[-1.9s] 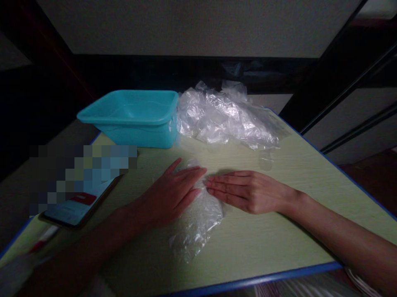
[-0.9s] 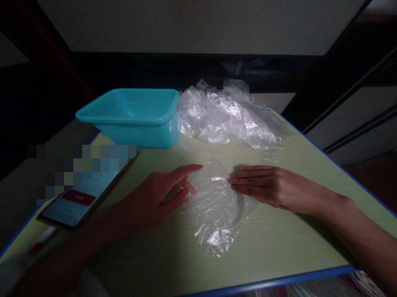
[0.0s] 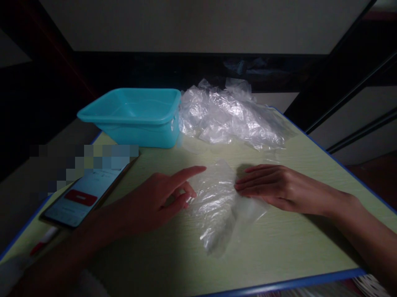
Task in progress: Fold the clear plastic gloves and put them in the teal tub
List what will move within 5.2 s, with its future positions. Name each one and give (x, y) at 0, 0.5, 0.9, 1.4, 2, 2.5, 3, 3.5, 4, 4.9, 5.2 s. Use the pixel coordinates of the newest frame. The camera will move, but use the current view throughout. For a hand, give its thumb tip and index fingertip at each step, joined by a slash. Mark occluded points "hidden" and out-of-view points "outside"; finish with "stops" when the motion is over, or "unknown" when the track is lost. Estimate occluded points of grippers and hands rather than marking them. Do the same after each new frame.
clear plastic glove: (221, 205) (219, 193) (216, 188) (212, 184) (210, 185) (210, 185) (215, 179) (213, 177) (209, 180) stops
left hand: (187, 194)/(205, 171) (186, 187)/(198, 167) (186, 185)/(196, 166) (185, 186)/(196, 164) (182, 169)/(180, 151) (183, 172)/(183, 148) (216, 216)/(213, 211) (214, 206)/(210, 217) (185, 177)/(183, 180) (192, 175)/(191, 163) (186, 171)/(184, 159)
right hand: (253, 200)/(237, 200) (242, 180)/(238, 188) (228, 172)/(239, 180) (221, 168)/(236, 179) (222, 167)/(236, 178) (222, 168)/(235, 178) (219, 169)/(234, 179) (220, 169)/(234, 178) (222, 167)/(227, 171) (224, 165)/(223, 156) (226, 162)/(227, 151)

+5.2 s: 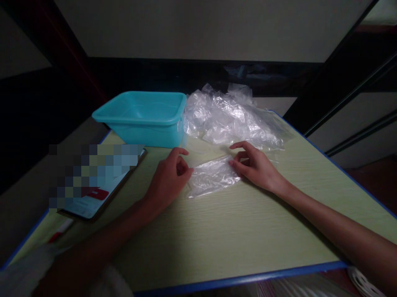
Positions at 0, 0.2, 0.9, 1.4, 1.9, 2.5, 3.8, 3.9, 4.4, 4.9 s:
left hand: (191, 169)/(189, 158) (191, 171)/(191, 159) (188, 165)/(188, 155) (185, 168)/(188, 152) (196, 188)/(196, 185) (186, 197)/(189, 203) (187, 194)/(187, 202) (185, 195)/(185, 203) (188, 195)/(190, 198) (183, 191)/(186, 200)
right hand: (228, 162)/(229, 152) (229, 161)/(229, 150) (228, 164)/(223, 164) stops

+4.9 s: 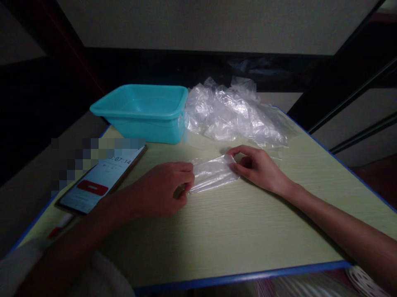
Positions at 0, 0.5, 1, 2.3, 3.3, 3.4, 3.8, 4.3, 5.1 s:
clear plastic glove: (213, 173) (213, 173) (213, 173) (212, 175) (222, 172) (222, 174) (215, 173) (211, 173) (216, 168)
left hand: (184, 188)/(186, 197) (179, 195)/(181, 203) (190, 191)/(192, 199) (194, 167)/(200, 167) (240, 198)/(219, 162) (236, 199)/(216, 163) (223, 198)/(207, 165) (209, 189)/(194, 156) (212, 195)/(216, 177)
right hand: (230, 165)/(226, 158) (230, 165)/(225, 158) (234, 163)/(230, 157) (220, 196)/(212, 163) (219, 194)/(213, 158) (219, 194)/(215, 158) (219, 195)/(216, 158) (225, 193)/(217, 156) (237, 175)/(230, 171)

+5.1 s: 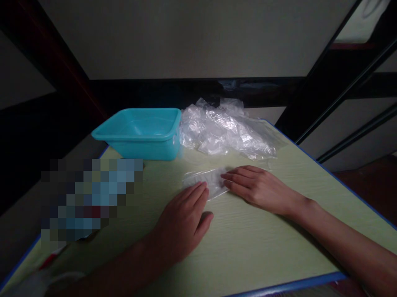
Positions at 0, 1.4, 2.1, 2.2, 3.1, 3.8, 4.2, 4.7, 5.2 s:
clear plastic glove: (210, 182) (209, 198) (212, 205) (212, 204) (210, 206) (210, 206) (211, 208) (213, 210) (213, 212)
left hand: (208, 211)/(211, 192) (181, 180)/(187, 184) (185, 184)/(193, 175) (185, 186)/(194, 178) (192, 191)/(195, 170) (192, 191)/(193, 168) (197, 194)/(203, 178) (217, 222)/(215, 185) (222, 240)/(211, 185)
right hand: (230, 189)/(224, 185) (219, 247)/(228, 247) (225, 200)/(217, 186) (224, 201)/(217, 187) (224, 215)/(211, 190) (223, 221)/(208, 193) (222, 226)/(208, 196) (221, 229)/(208, 196) (223, 232)/(206, 196)

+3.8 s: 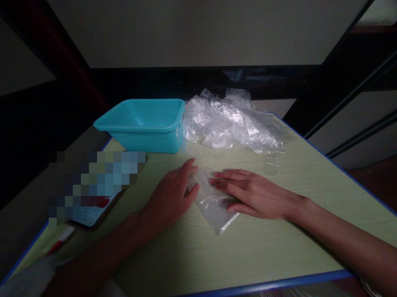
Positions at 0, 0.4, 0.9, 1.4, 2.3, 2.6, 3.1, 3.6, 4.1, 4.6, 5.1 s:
left hand: (195, 184)/(197, 161) (201, 188)/(207, 171) (221, 215)/(219, 179) (225, 233)/(215, 178) (215, 219)/(227, 192) (214, 222)/(225, 193) (213, 221)/(225, 195) stops
right hand: (227, 215)/(212, 187) (226, 219)/(212, 190) (225, 223)/(212, 189) (227, 225)/(210, 189) (227, 230)/(227, 231) (229, 232)/(229, 235) (228, 241)/(226, 239) (225, 242)/(220, 238) (224, 229)/(221, 234) (225, 229)/(223, 234) (223, 233)/(223, 236)

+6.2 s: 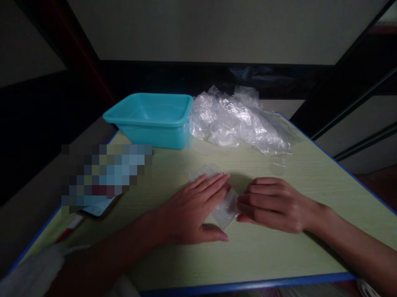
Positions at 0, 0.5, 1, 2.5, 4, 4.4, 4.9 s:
clear plastic glove: (223, 205) (223, 206) (223, 206) (223, 205) (221, 177) (219, 177) (217, 179)
right hand: (239, 217)/(240, 214) (249, 226)/(245, 225) (242, 204)/(238, 203) (248, 217)/(243, 215) (230, 182)/(238, 170) (230, 177)/(234, 161) (221, 215)/(208, 177)

